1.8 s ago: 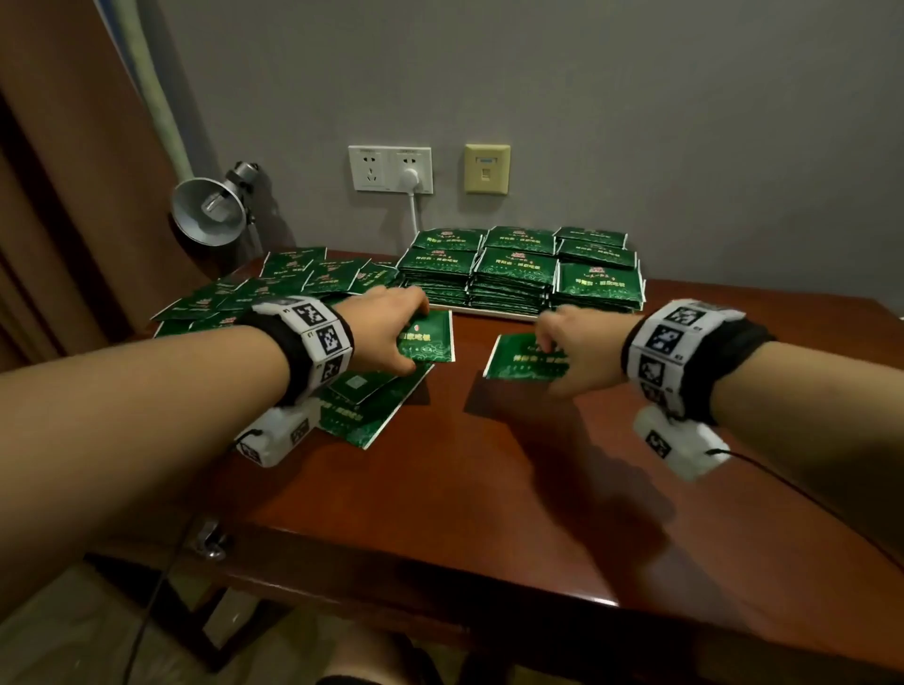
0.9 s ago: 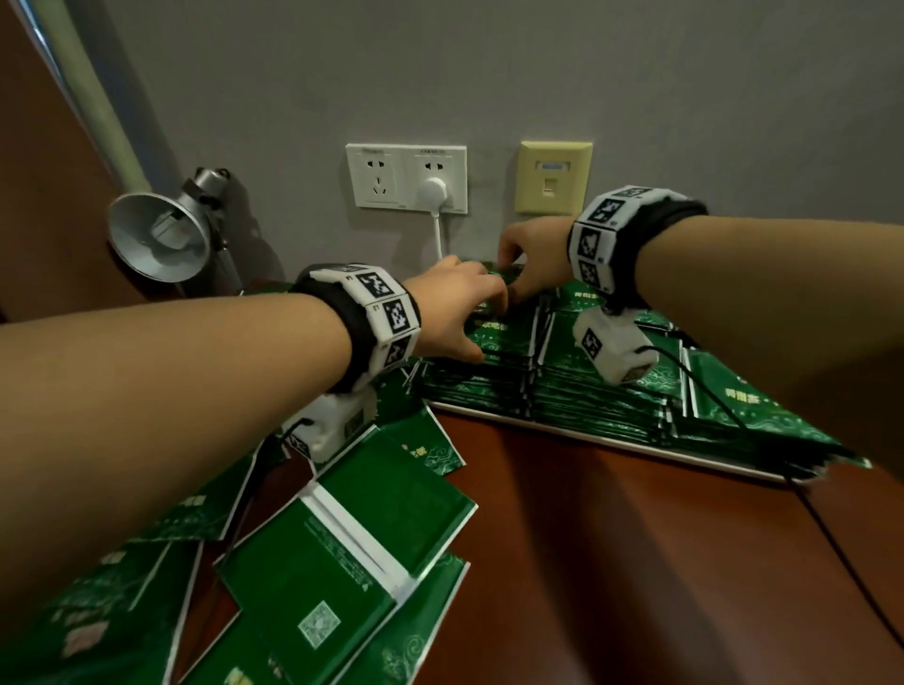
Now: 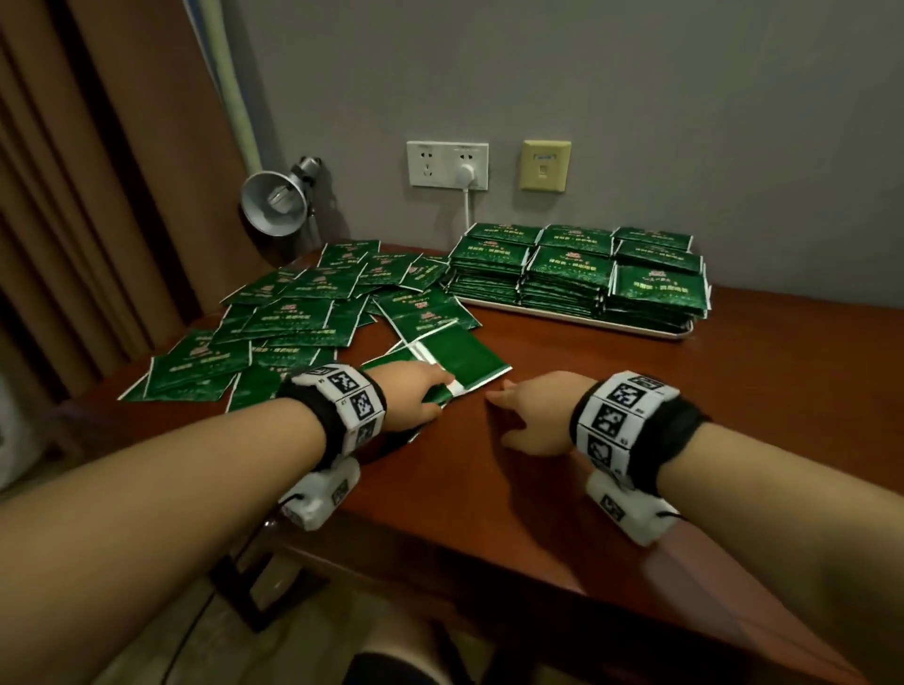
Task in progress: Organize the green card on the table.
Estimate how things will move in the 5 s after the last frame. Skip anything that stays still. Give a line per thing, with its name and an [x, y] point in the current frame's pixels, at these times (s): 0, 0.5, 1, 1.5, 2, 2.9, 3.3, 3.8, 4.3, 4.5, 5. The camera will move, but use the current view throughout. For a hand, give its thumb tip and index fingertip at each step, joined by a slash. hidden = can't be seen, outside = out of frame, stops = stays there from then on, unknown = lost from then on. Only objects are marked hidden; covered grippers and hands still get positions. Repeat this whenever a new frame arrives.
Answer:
green card packet: [445, 363] [471, 388] [470, 398] [444, 368] [339, 373] [391, 397] [441, 397] [462, 409] [468, 381] [477, 334] [513, 249]
green card packet: [415, 410] [415, 410] [415, 410] [415, 410] [416, 385] [489, 409] [546, 424] [543, 425] [548, 388] [562, 338] [566, 253]
left hand: [442, 406]/[453, 372] [424, 414]/[472, 403] [454, 403]/[491, 353] [447, 351]/[444, 342] [320, 339]/[315, 338] [370, 380]/[367, 376] [408, 393]/[402, 389] [465, 440]/[470, 370] [465, 431]/[472, 348] [468, 376]/[480, 309] [502, 279]/[516, 226]
right hand: [497, 433]/[480, 387] [501, 440]/[492, 408] [505, 444]/[502, 418] [505, 442]/[494, 416] [407, 453]/[393, 403] [492, 439]/[494, 385] [537, 410]/[549, 369] [541, 463]/[551, 396] [569, 436]/[562, 373] [578, 380]/[575, 327] [575, 276]/[580, 242]

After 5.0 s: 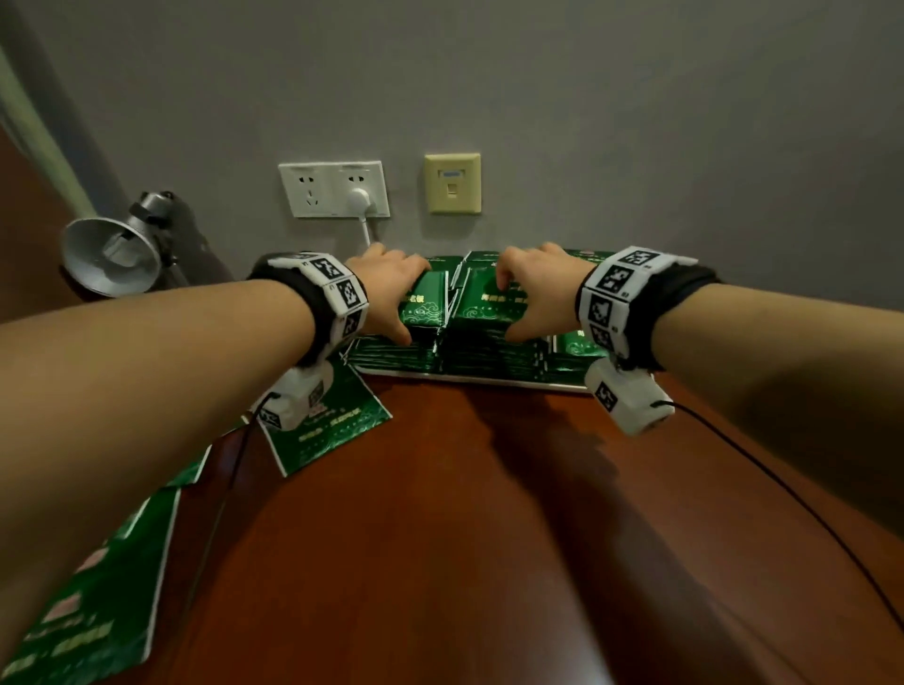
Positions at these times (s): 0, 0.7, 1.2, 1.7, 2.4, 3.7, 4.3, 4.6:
green card packet: [424, 298] [402, 303] stops
green card packet: [85, 600] [85, 600] [85, 600] [64, 615] [94, 666] outside [287, 668] outside
green card packet: [328, 421] [328, 421] [328, 421] [293, 421] [422, 600] outside outside outside
left hand: [412, 343]/[423, 270] [383, 355]/[387, 271] [270, 479]/[258, 423] [82, 636]/[147, 466] outside/[196, 534] [306, 622]/[241, 643] [325, 680]/[309, 538] outside/[333, 544]
right hand: [504, 335]/[505, 286] [478, 359]/[478, 301] [371, 469]/[379, 399] [302, 464]/[306, 407] [411, 626]/[431, 544] [457, 675]/[465, 561] outside/[464, 596] [451, 652]/[473, 517]

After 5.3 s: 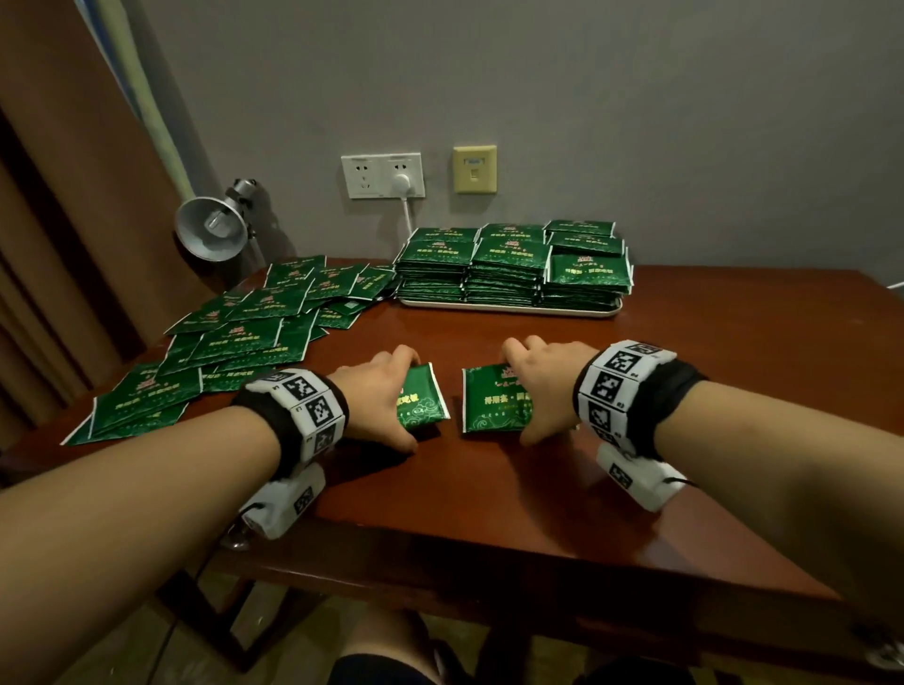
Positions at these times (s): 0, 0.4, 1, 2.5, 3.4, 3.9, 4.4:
green card packet: [417, 397] [500, 300] [599, 274] [585, 259] stops
green card packet: [504, 398] [595, 287] [591, 211] [584, 236] stops
green card packet: hidden hidden hidden [232, 337] [363, 356] [428, 360] [513, 331]
green card packet: hidden hidden hidden hidden [305, 360] [371, 354] [414, 360]
green card packet: hidden hidden hidden [281, 341] [415, 376] [469, 380] [469, 380]
green card packet: hidden hidden hidden [252, 380] [362, 417] [422, 429] [414, 432]
green card packet: hidden hidden hidden hidden [245, 400] [306, 391] hidden
left hand: [423, 451]/[420, 365] [496, 334]/[501, 268] [592, 289]/[591, 248] [259, 398]/[200, 344] [348, 435]/[345, 387] [408, 429]/[396, 370] [437, 404]/[427, 355]
right hand: [521, 450]/[513, 368] [604, 317]/[613, 264] [591, 230]/[607, 213] [345, 435]/[340, 372] [445, 378]/[461, 374] [440, 383]/[459, 353] [515, 339]/[533, 300]

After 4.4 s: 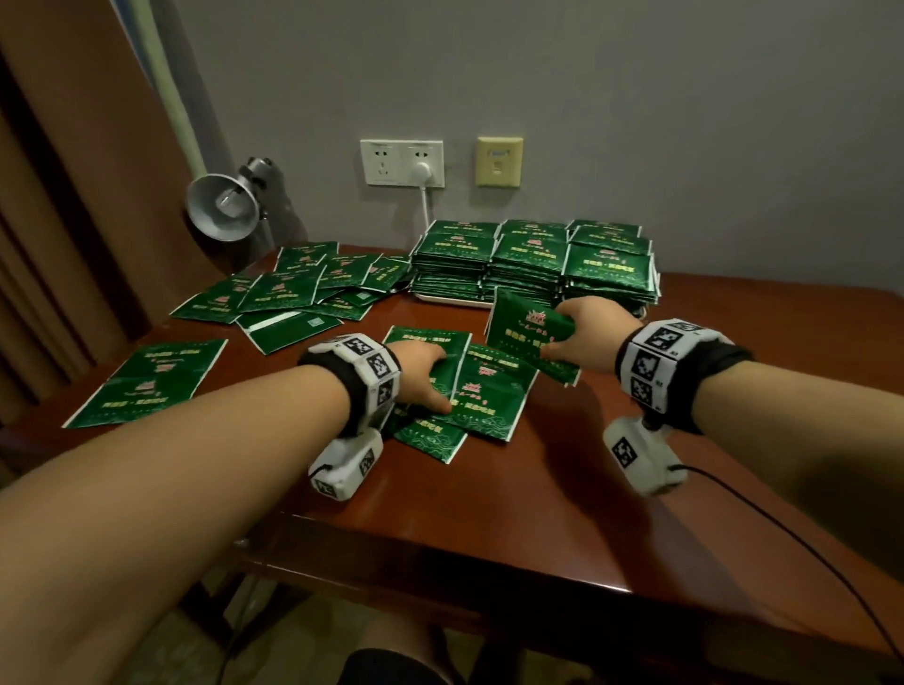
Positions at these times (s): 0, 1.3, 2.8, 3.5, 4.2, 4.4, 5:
green card packet: [534, 336] [523, 400] [542, 277] [526, 244] [538, 247] stops
green card packet: [429, 360] [419, 401] [453, 257] [460, 238] stops
green card packet: [490, 391] [490, 391] [490, 391] [490, 391] [489, 388] [526, 388] [545, 370]
green card packet: [431, 435] [431, 435] [431, 435] [431, 435] [435, 416] [442, 409] [436, 371]
left hand: [451, 408]/[442, 355] [449, 349]/[445, 348] [435, 290]/[438, 234] [456, 272]/[460, 207] [409, 431]/[439, 350] [417, 433]/[444, 358] [449, 351]/[432, 337]
right hand: [537, 345]/[557, 304] [518, 393]/[532, 368] [547, 314]/[557, 265] [525, 267]/[535, 218] [479, 423]/[509, 370] [522, 420]/[537, 369] [533, 373]/[547, 360]

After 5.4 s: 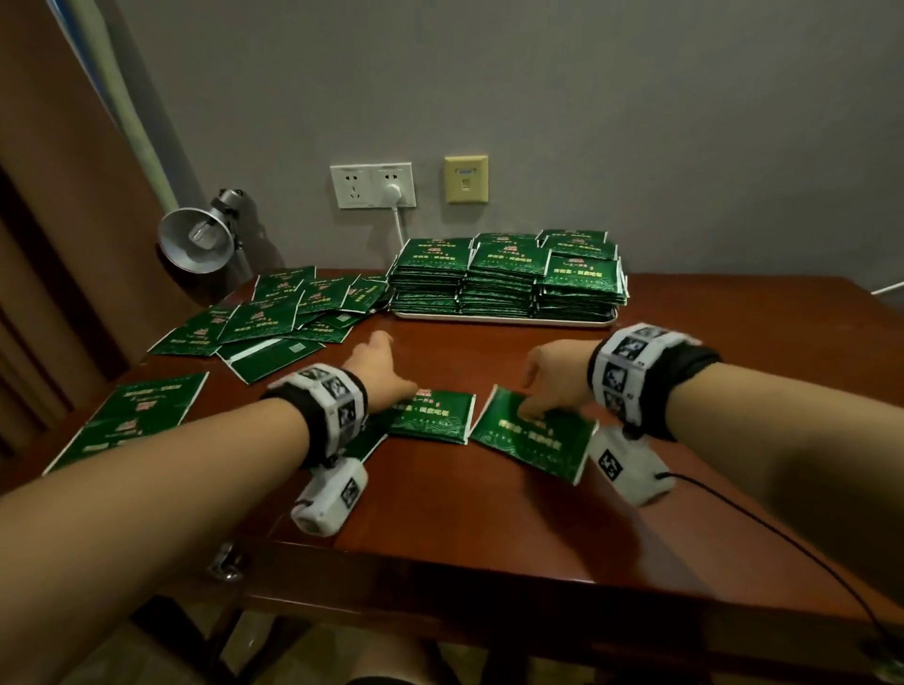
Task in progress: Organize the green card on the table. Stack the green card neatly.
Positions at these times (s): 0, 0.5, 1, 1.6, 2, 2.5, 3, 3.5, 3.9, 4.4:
green card packet: [534, 432] [515, 425] [515, 425] [514, 427] [495, 424] [517, 328] [519, 202] [501, 222] [504, 233] [504, 233]
green card packet: [428, 415] [452, 415] [454, 416] [450, 415] [445, 412] [413, 321] [438, 207] [457, 215] [449, 226] [449, 226]
left hand: [420, 386]/[392, 347] [458, 433]/[457, 384] [459, 434]/[459, 384] [463, 438]/[449, 397] [464, 441]/[445, 382] [417, 361]/[425, 287] [433, 243]/[447, 196] [453, 240]/[466, 206] [441, 232]/[449, 209] [405, 210]/[420, 188]
right hand: [515, 411]/[533, 385] [496, 460]/[511, 396] [498, 461]/[513, 398] [502, 465]/[524, 398] [496, 456]/[499, 388] [523, 363]/[523, 313] [521, 234]/[526, 193] [500, 232]/[498, 200] [504, 232]/[499, 217] [486, 214]/[473, 199]

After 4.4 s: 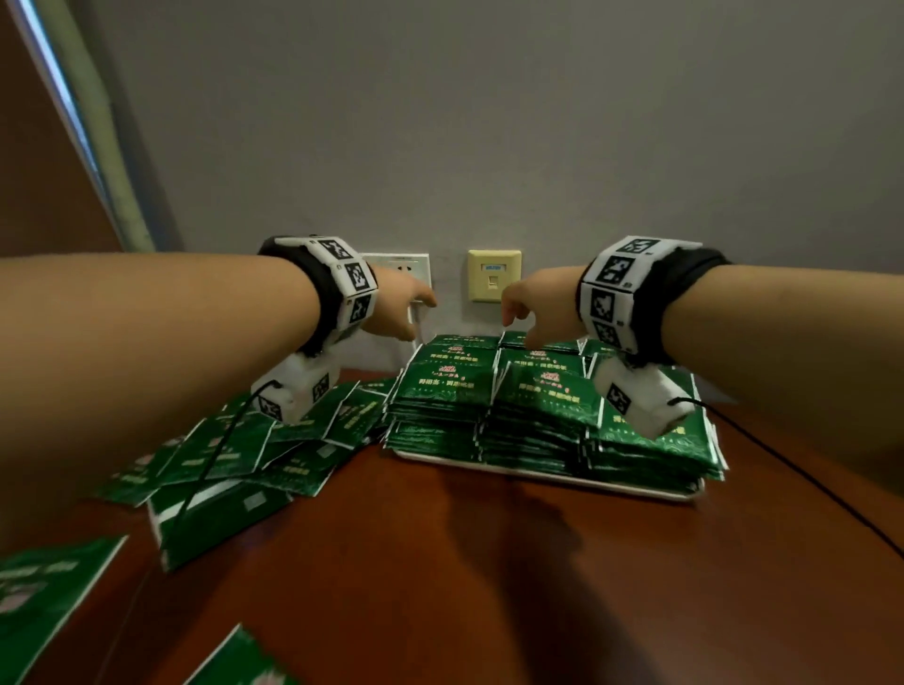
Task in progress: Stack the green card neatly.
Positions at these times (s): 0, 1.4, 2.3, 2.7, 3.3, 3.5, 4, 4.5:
green card packet: [240, 664] [397, 682] [371, 651] [375, 650] [377, 649] [375, 647] [447, 648] [488, 619]
green card packet: [42, 600] [42, 600] [56, 592] [97, 598] [193, 590] [234, 586] [336, 598] [345, 558]
left hand: [412, 328]/[434, 296] outside/[354, 655] outside/[95, 655] outside outside outside/[86, 678] outside/[290, 588] [301, 589]/[280, 599]
right hand: [520, 340]/[503, 315] outside outside/[357, 628] outside/[365, 628] outside/[376, 628] outside/[381, 643] outside/[471, 649] outside/[508, 610]

